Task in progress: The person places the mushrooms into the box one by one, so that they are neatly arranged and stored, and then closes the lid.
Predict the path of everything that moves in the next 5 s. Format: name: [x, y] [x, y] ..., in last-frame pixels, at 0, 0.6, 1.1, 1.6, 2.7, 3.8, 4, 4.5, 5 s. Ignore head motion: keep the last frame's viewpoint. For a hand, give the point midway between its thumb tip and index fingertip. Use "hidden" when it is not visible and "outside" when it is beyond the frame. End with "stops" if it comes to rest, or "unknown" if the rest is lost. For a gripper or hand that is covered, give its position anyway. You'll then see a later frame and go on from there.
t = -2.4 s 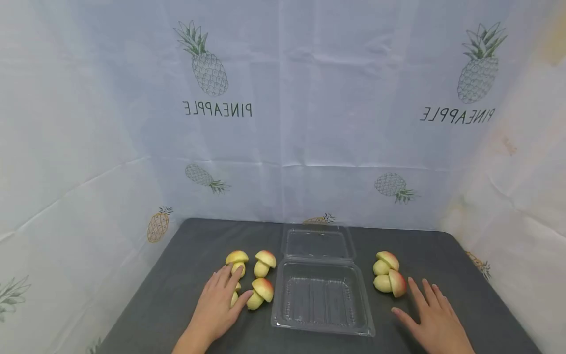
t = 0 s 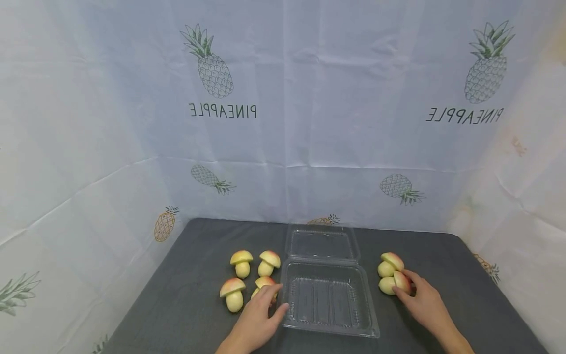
yellow mushroom with reddish cap: [394, 284] [394, 286] [388, 285] [385, 277] [351, 273] [314, 282] [312, 284] [308, 284] [307, 285]
left hand: [286, 300] [288, 297] [290, 293] [292, 293] [296, 294] stops
right hand: [400, 283] [399, 283] [393, 282] [390, 273] [353, 268] [313, 276] [310, 279] stops

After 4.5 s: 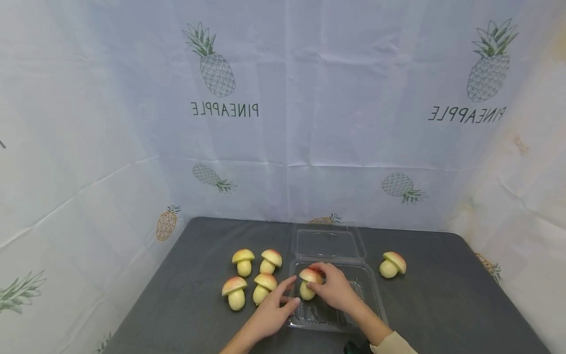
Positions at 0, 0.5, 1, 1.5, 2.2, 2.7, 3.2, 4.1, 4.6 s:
right hand: [307, 280] [310, 280] [317, 278] [330, 276] [360, 264] [382, 256] [397, 252] [397, 258] [394, 258]

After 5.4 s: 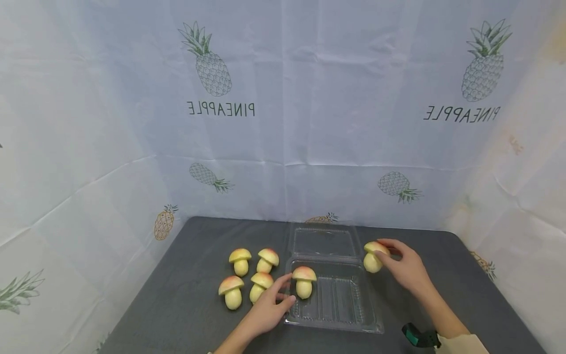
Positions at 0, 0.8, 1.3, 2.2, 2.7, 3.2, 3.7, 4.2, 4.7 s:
yellow mushroom with reddish cap: [375, 257] [354, 264] [343, 271] [329, 280] stops
right hand: [379, 249] [356, 257] [342, 264] [325, 274] [323, 278] [324, 278] [339, 275] [359, 275] [367, 283]

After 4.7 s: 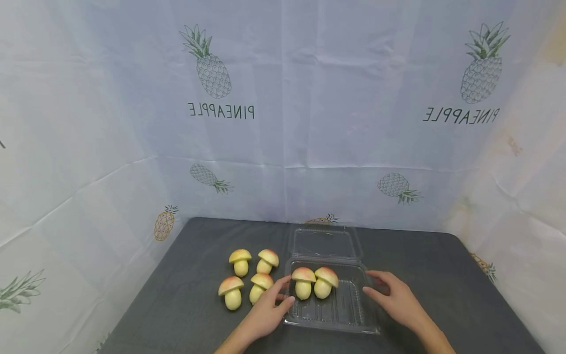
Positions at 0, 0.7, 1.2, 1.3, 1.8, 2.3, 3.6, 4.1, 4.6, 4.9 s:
yellow mushroom with reddish cap: [260, 287] [260, 287] [260, 287] [260, 287] [264, 283] [268, 285] [279, 276] [298, 276] [315, 273] [328, 274]
left hand: [293, 292] [280, 292] [267, 280] [266, 277] [269, 281] [274, 286] [284, 269] [302, 268] [319, 266] [330, 267]

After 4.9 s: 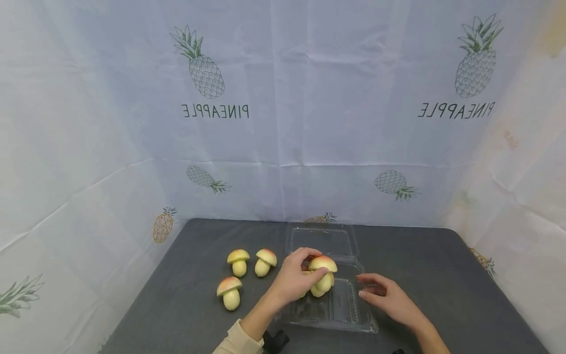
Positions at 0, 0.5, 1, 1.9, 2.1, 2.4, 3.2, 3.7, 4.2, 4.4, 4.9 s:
yellow mushroom with reddish cap: [324, 272] [336, 274] [343, 277] [347, 282] stops
left hand: [326, 265] [340, 267] [349, 270] [354, 279] [352, 277] [346, 271] [331, 266] [315, 266] [292, 268] [281, 268] [258, 270]

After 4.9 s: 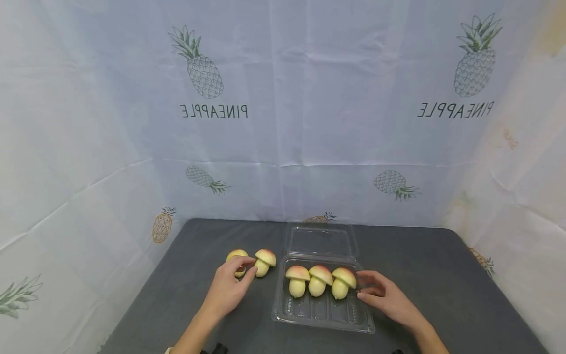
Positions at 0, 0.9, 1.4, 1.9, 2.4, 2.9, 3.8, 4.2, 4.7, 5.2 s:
yellow mushroom with reddish cap: [229, 292] [230, 292] [230, 292] [235, 290] [249, 282] [269, 281] [316, 286] [331, 291] [345, 303] [353, 307]
left hand: [256, 270] [232, 279] [233, 284] [239, 280] [254, 275] [274, 275] [322, 278] [338, 285] [354, 299] [360, 304]

